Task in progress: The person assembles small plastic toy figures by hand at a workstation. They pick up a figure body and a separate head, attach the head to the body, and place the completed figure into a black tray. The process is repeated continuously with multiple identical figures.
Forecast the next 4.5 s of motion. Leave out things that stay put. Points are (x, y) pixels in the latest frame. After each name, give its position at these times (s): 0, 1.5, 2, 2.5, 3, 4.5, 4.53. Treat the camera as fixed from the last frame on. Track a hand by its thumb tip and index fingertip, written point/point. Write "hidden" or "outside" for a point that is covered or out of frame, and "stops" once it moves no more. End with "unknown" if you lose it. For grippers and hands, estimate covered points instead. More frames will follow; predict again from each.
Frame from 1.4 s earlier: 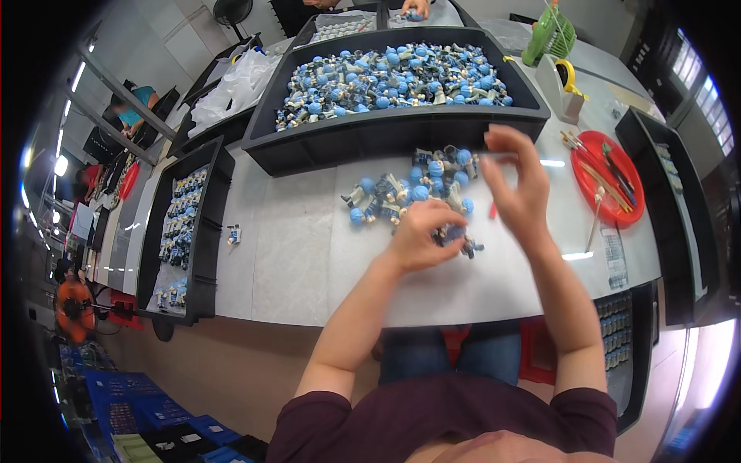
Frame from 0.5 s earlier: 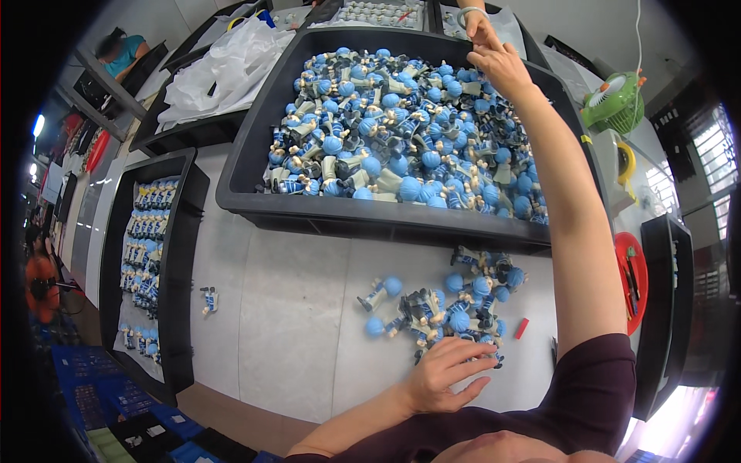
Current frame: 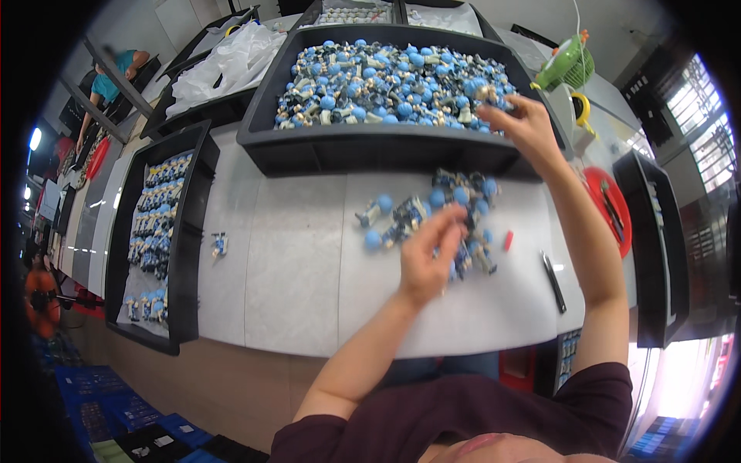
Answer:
blue-haired toy figure: (496, 102) (484, 268) (486, 263) (480, 266) (487, 273) stops
left hand: (456, 232)/(458, 209) (466, 237)/(477, 231) (466, 250)/(475, 232) (470, 256)/(472, 243) (472, 261)/(472, 251) stops
right hand: (481, 111)/(491, 119) (459, 283)/(476, 258) (477, 269)/(479, 248) (491, 263)/(483, 247) (499, 263)/(487, 247) (495, 270)/(490, 254) (495, 270)/(490, 254)

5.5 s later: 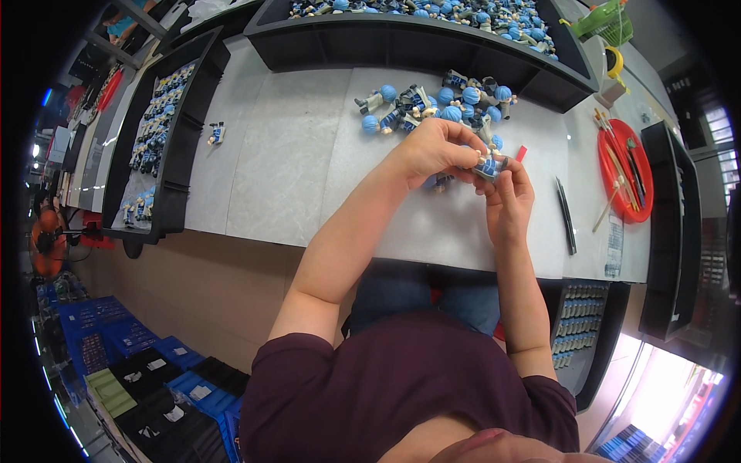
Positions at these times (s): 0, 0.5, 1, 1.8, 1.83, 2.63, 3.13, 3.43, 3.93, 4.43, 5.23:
blue-haired toy figure: (486, 166) (482, 167) (491, 157) (492, 158) (492, 158) (494, 157) (478, 141) (478, 140) (478, 140) (465, 135) (460, 131)
left hand: (476, 159)/(482, 152) (472, 162)/(479, 154) (480, 168)/(493, 128) (481, 176)/(498, 138) (482, 176)/(499, 139) (484, 173)/(499, 131) (479, 161)/(486, 118) (479, 160)/(485, 117) (476, 160)/(481, 114) (462, 155)/(462, 107) (458, 153)/(457, 107)
right hand: (504, 171)/(498, 158) (493, 179)/(495, 161) (476, 178)/(496, 165) (488, 173)/(509, 150) (488, 173)/(509, 150) (521, 182)/(541, 166) (637, 436)/(628, 429) (640, 433)/(619, 432) (673, 364)/(665, 349) (631, 99)/(631, 100) (618, 79)/(622, 81)

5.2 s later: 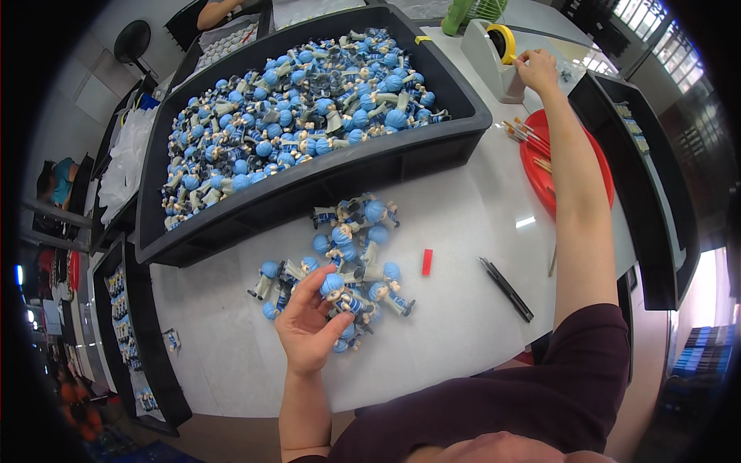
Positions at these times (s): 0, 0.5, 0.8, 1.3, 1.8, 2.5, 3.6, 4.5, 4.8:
blue-haired toy figure: (342, 296) (336, 287) (340, 279) (332, 283) (330, 283) (327, 281) (190, 308) (136, 372) hidden
piece of yellow tape: (516, 61) (407, 178) (352, 285) (338, 288) (339, 284) (334, 281) (194, 307) hidden hidden
left hand: (350, 319)/(326, 272) (352, 300)/(323, 259) (359, 294)/(328, 254) (353, 288)/(325, 260) (352, 290)/(320, 266) (348, 286)/(316, 262) (201, 324)/(174, 287) (135, 378)/(127, 365) (138, 378)/(131, 369)
right hand: (516, 59)/(521, 57) (418, 170)/(412, 164) (358, 291)/(361, 280) (345, 293)/(343, 284) (349, 280)/(356, 254) (343, 284)/(344, 277) (358, 275)/(356, 238) (501, 263)/(507, 240) (511, 282)/(517, 260)

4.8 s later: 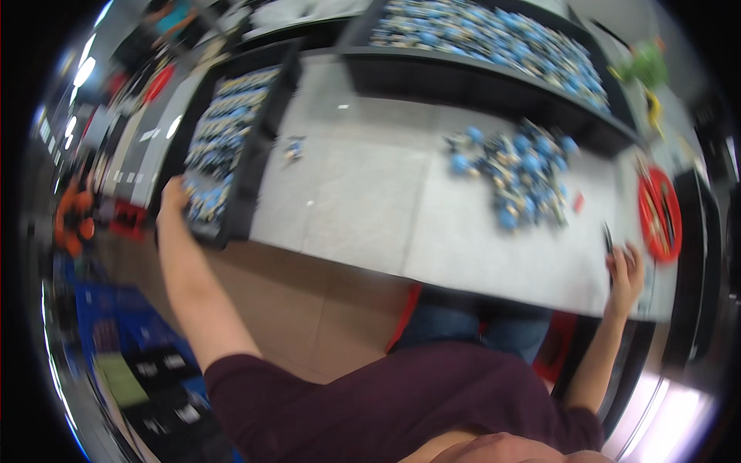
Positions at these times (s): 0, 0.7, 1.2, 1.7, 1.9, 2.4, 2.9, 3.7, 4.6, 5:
blue-haired toy figure: hidden (518, 204) (519, 200) (531, 198) (561, 232) (550, 259) (547, 259) (544, 260) (546, 264) (550, 268)
left hand: (184, 187)/(182, 175) (516, 212)/(525, 195) (519, 204)/(526, 188) (528, 205)/(534, 188) (560, 230)/(560, 213) (549, 239)/(558, 231) (546, 240)/(556, 234) (539, 235)/(552, 232) (542, 251)/(551, 238) (548, 268)/(556, 251)
right hand: (621, 253)/(626, 243) (562, 255)/(568, 241) (567, 263)/(569, 254) (567, 262)/(569, 255) (564, 273)/(573, 255) (557, 278)/(553, 263) (552, 280)/(549, 266) (547, 283)/(549, 268) (555, 281)/(553, 270) (566, 273)/(557, 265)

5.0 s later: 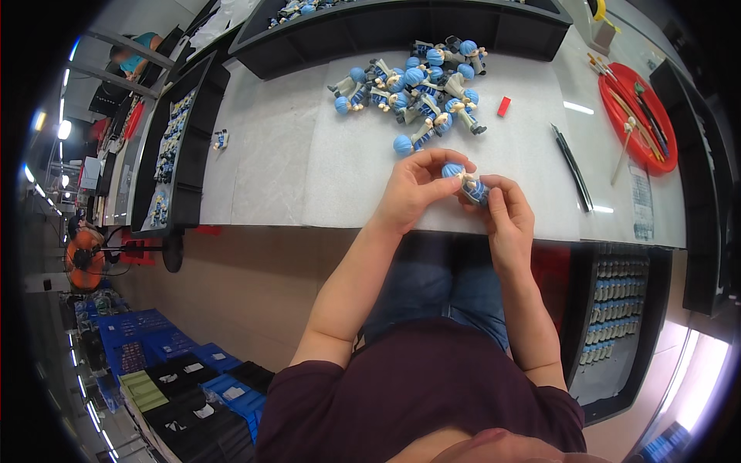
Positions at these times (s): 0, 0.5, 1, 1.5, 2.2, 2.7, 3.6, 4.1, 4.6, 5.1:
left hand: (458, 182)/(466, 160) (450, 185)/(453, 166) (447, 195)/(456, 167) (451, 186)/(458, 164) (462, 174)/(470, 156) (456, 166)/(463, 143) (449, 169)/(459, 139) (444, 165)/(454, 137) (442, 157)/(451, 141) (451, 177)/(452, 152)
right hand: (495, 187)/(480, 180) (484, 199)/(482, 181) (471, 216)/(483, 187) (482, 197)/(482, 180) (502, 182)/(492, 174) (486, 190)/(480, 181) (475, 199)/(479, 184) (471, 197)/(472, 187) (486, 190)/(481, 178) (471, 197)/(477, 177)

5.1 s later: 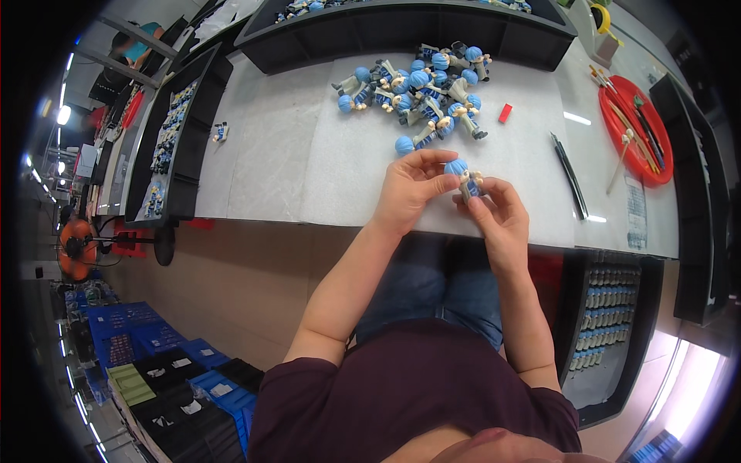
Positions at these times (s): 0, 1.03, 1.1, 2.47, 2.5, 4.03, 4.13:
blue-haired toy figure: (464, 181) (465, 180) (465, 180) (465, 183) (466, 183) (585, 249) (619, 287)
left hand: (451, 180)/(453, 155) (452, 168)/(459, 151) (453, 169)/(460, 151) (446, 169)/(459, 148) (446, 169)/(460, 148) (421, 169)/(432, 150) (416, 166)/(427, 147)
right hand: (470, 201)/(476, 181) (464, 206)/(474, 183) (465, 205)/(475, 183) (464, 209)/(486, 184) (463, 209)/(486, 184) (578, 255)/(596, 246) (612, 290)/(625, 287)

